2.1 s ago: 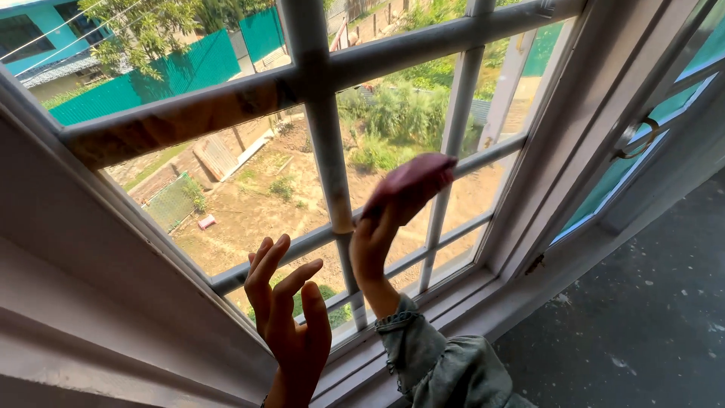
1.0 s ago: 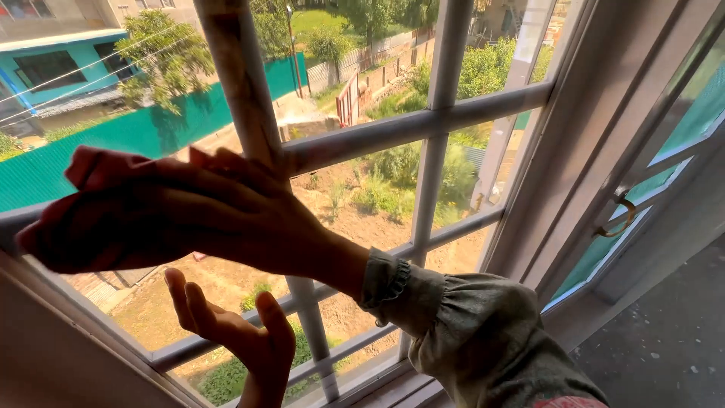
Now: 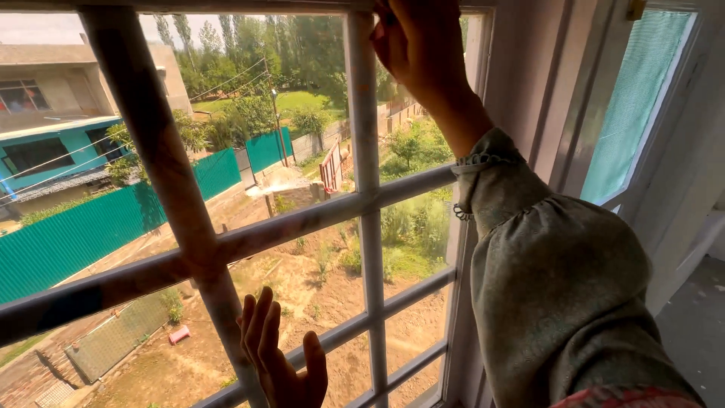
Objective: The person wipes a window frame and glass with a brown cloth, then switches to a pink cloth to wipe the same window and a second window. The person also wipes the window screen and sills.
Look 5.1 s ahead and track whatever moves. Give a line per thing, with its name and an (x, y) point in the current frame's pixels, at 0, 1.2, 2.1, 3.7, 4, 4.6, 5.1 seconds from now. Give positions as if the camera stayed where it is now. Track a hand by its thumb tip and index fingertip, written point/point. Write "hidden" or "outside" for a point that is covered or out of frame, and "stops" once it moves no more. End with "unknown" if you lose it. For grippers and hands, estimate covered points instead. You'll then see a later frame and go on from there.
pink cloth: (383, 9) (281, 335) (102, 388) (414, 242) (231, 301) (407, 269) outside
left hand: (310, 334)/(278, 308) (244, 358)/(204, 335) outside outside outside outside outside
right hand: (381, 8)/outside (265, 350)/(260, 336) outside (409, 260)/(400, 248) (186, 340)/(239, 304) (381, 297)/(399, 289) outside/(87, 401)

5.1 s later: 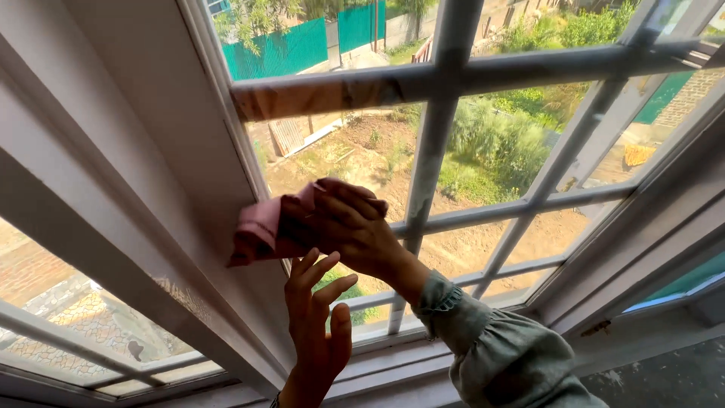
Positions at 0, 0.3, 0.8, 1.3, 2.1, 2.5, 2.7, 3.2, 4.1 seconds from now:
pink cloth: (278, 227) (602, 48) outside (449, 6) (608, 30) (639, 193) (443, 182) (610, 229) (524, 251)
left hand: (345, 300)/(354, 278) (375, 277)/(354, 237) (390, 260)/(345, 224) (433, 251)/(417, 217) (466, 242)/(444, 210) (459, 246)/(447, 213) (467, 249)/(445, 215) (442, 277)/(431, 242) (420, 299)/(415, 266)
right hand: (315, 230)/(298, 206) (553, 139)/(595, 82) (335, 92)/(316, 38) outside (611, 101)/(636, 68) (579, 204)/(590, 188) (426, 219)/(424, 205) (559, 248)/(578, 231) (487, 254)/(494, 240)

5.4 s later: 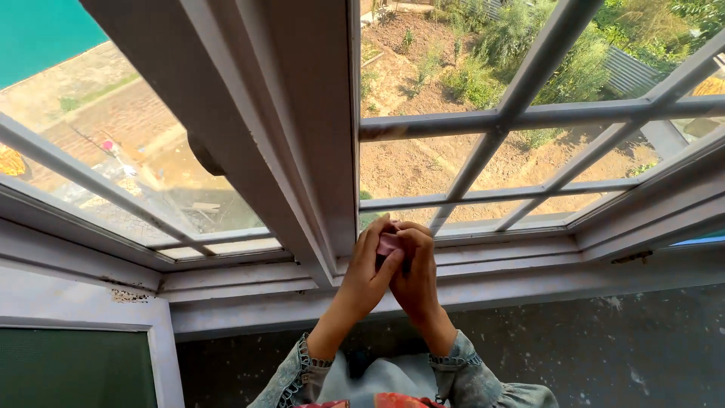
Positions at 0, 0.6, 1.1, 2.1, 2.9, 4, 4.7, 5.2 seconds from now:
pink cloth: (389, 244) (377, 248) (488, 63) (470, 55) (422, 205) (389, 254) (678, 204) (455, 222)
left hand: (399, 254)/(390, 217) (376, 261)/(378, 229) (352, 256)/(357, 234) (341, 273)/(351, 255) (344, 272)/(338, 257) (338, 277)/(336, 265) (448, 247)/(449, 243) (429, 243)/(428, 235)
right hand: (391, 243)/(399, 231) (380, 262)/(376, 236) (441, 114)/(439, 104) (462, 106)/(456, 118) (422, 208)/(422, 194) (364, 245)/(367, 241) (659, 199)/(647, 192) (480, 232)/(468, 218)

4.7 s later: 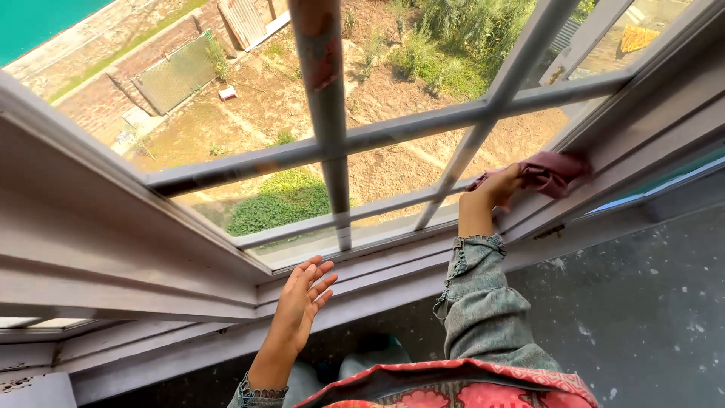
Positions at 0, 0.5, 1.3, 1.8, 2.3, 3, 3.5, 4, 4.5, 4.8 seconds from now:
pink cloth: (549, 173) (316, 238) outside outside outside outside outside outside outside outside
left hand: (311, 267)/(320, 259) (292, 266)/(298, 253) outside outside outside outside outside outside outside outside
right hand: (530, 172)/(525, 163) (340, 245)/(317, 235) outside outside outside outside outside outside outside outside

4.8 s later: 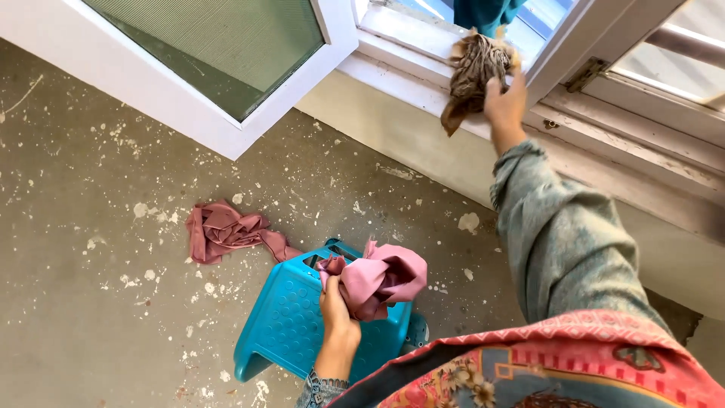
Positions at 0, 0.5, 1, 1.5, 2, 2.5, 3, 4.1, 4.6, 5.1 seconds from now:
pink cloth: (379, 280) (401, 269) (612, 362) outside outside outside outside outside outside outside
left hand: (337, 277)/(343, 269) (381, 251)/(372, 246) (665, 387)/(622, 319) outside outside outside outside outside outside outside
right hand: (495, 82)/(509, 69) (420, 282)/(420, 254) (596, 390)/(612, 376) outside outside outside outside outside outside outside

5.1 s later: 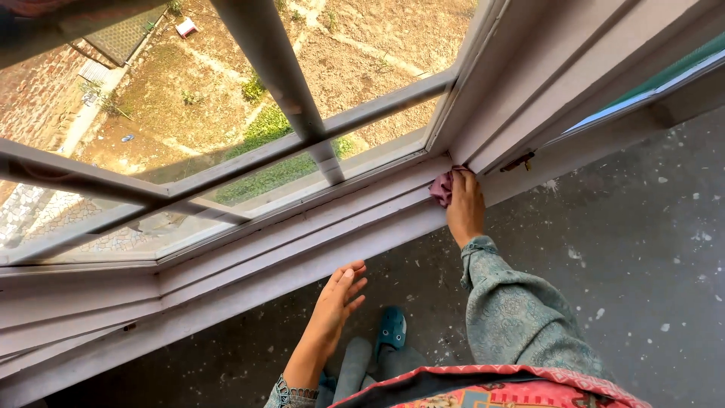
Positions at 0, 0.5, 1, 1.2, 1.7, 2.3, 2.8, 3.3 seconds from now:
pink cloth: (445, 187) (452, 186) (385, 223) (330, 248) (154, 327) (214, 285) (323, 218) outside
left hand: (349, 273)/(365, 265) (326, 283)/(345, 274) (237, 327)/(264, 311) (180, 369)/(209, 348) outside outside/(156, 392) (141, 400)/(162, 374) outside
right hand: (455, 195)/(453, 174) (453, 198)/(452, 183) (370, 234)/(370, 222) (317, 263)/(315, 244) (147, 353)/(138, 335) (218, 293)/(201, 275) (325, 228)/(329, 210) outside

